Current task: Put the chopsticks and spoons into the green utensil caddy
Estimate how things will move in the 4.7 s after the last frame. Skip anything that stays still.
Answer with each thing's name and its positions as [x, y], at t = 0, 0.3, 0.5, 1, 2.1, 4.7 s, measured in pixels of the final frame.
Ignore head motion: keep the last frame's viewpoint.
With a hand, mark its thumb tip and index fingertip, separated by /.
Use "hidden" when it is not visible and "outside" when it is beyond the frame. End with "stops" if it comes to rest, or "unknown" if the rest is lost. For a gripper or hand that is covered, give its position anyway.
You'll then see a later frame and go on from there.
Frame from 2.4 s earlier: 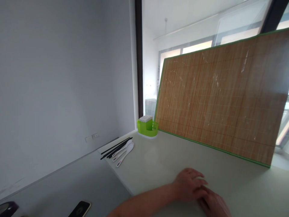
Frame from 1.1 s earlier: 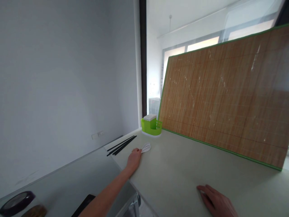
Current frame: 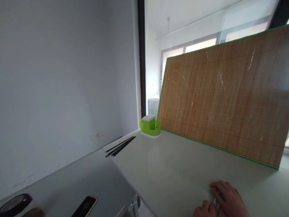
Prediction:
pair of black chopsticks: [120, 144] [120, 144] [120, 144] [119, 144] [136, 143] hidden
pair of black chopsticks: [121, 147] [121, 147] [121, 147] [120, 146] [137, 147] hidden
pair of black chopsticks: [123, 147] [123, 147] [123, 147] [122, 147] [138, 148] hidden
right hand: [213, 189]/[210, 188] [211, 190]/[209, 184] [206, 190]/[204, 187] [198, 197]/[205, 204] [198, 197]/[206, 205] [205, 186]/[200, 176]

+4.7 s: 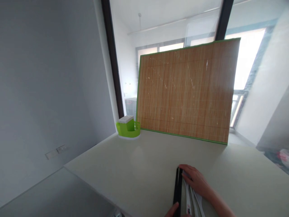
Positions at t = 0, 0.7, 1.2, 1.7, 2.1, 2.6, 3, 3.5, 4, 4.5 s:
green utensil caddy: [128, 128] [128, 128] [135, 131] [143, 134] [180, 146] [189, 149] stops
pair of black chopsticks: hidden [176, 186] [176, 186] [176, 186] [176, 186] [176, 186] [176, 186] [169, 188] [161, 173] [167, 160]
right hand: [183, 175]/[179, 167] [184, 176]/[179, 166] [189, 171]/[186, 166] [187, 172]/[186, 173] [189, 172]/[187, 172] [188, 172]/[185, 168] [183, 176]/[180, 176] [181, 180]/[178, 180] [180, 180]/[178, 182] [176, 183]/[173, 174]

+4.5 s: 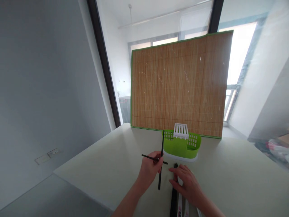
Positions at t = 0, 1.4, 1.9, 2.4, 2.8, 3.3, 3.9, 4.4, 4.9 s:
pair of black chopsticks: [161, 160] [165, 152] [168, 120] [175, 129] stops
pair of black chopsticks: [173, 194] [173, 194] [173, 194] [173, 194] [173, 194] [173, 194] [160, 186] [162, 188] [149, 174]
left hand: [162, 158]/[164, 155] [166, 153]/[167, 151] [169, 119]/[168, 118] [175, 131]/[177, 129] [177, 132]/[175, 130] [169, 159]/[167, 157] [159, 186]/[158, 184] [162, 189]/[159, 183] [144, 178]/[146, 177]
right hand: [172, 181]/[169, 172] [174, 173]/[173, 171] [190, 159]/[188, 150] [196, 159]/[193, 154] [195, 160]/[192, 154] [195, 161]/[192, 155] [183, 171]/[178, 165] [181, 172]/[176, 168] [179, 174]/[174, 172]

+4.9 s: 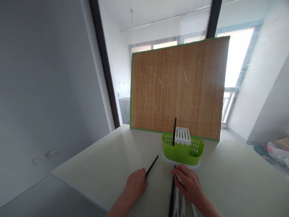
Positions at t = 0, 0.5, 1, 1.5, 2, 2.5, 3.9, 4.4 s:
pair of black chopsticks: [146, 175] [162, 170] [166, 172] [156, 143] [169, 129] [173, 132] stops
pair of black chopsticks: [173, 191] [173, 191] [173, 191] [173, 191] [173, 191] [173, 191] [169, 185] [144, 180]
left hand: [142, 180]/[144, 178] [161, 172]/[163, 170] [168, 176]/[168, 174] [160, 146]/[160, 144] [171, 129]/[169, 127] [174, 134]/[173, 133] [162, 197]/[166, 188] [142, 185]/[143, 185]
right hand: [176, 176]/[172, 174] [163, 191]/[163, 183] [164, 185]/[164, 186] [168, 179]/[166, 177] [171, 178]/[168, 179] [171, 177]/[168, 179] [174, 174]/[171, 175] [169, 181]/[167, 183]

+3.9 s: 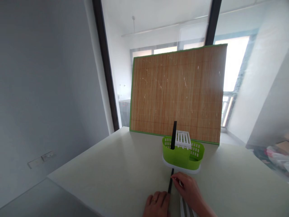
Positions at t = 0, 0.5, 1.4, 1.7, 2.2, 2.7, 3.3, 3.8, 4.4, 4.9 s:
pair of black chopsticks: [169, 190] [144, 185] [165, 175] [166, 176] [162, 178] [163, 178] [153, 145] [168, 131] [171, 135] [171, 135]
left hand: [163, 203]/[166, 193] [141, 191]/[143, 190] [167, 178]/[168, 177] [168, 180]/[169, 177] [164, 182]/[165, 179] [164, 181]/[166, 179] [156, 148]/[157, 146] [170, 130]/[168, 130] [172, 135]/[171, 133] [172, 168]/[173, 166]
right hand: [174, 179]/[171, 180] [170, 186]/[167, 188] [167, 195]/[165, 195] [166, 194]/[163, 195] [164, 198]/[164, 200] [166, 198]/[165, 199] [169, 187]/[165, 183] [169, 186]/[166, 188] [170, 187]/[167, 188] [178, 174]/[175, 173]

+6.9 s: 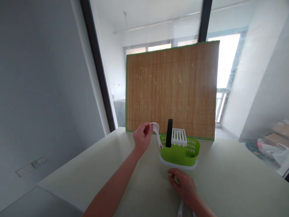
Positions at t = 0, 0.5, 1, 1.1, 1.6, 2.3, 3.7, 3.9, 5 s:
white plastic spoon: [158, 133] [164, 136] [164, 137] [164, 137] [164, 137] [164, 137] hidden hidden hidden
white plastic spoon: [181, 207] [181, 207] [181, 207] [181, 207] [181, 207] [182, 190] [164, 134] [166, 136] [164, 137]
left hand: [152, 127]/[152, 127] [162, 131]/[161, 132] [163, 133]/[161, 133] [163, 133]/[162, 132] [174, 164]/[173, 161] [181, 173]/[180, 173] [161, 126]/[160, 125] [164, 131]/[163, 132] [183, 176]/[181, 171]
right hand: [171, 177]/[168, 174] [172, 177]/[168, 177] [172, 177]/[169, 178] [172, 177]/[169, 177] [184, 163]/[182, 161] [185, 163]/[183, 161] [171, 178]/[168, 179] [171, 178]/[168, 180] [186, 162]/[184, 161]

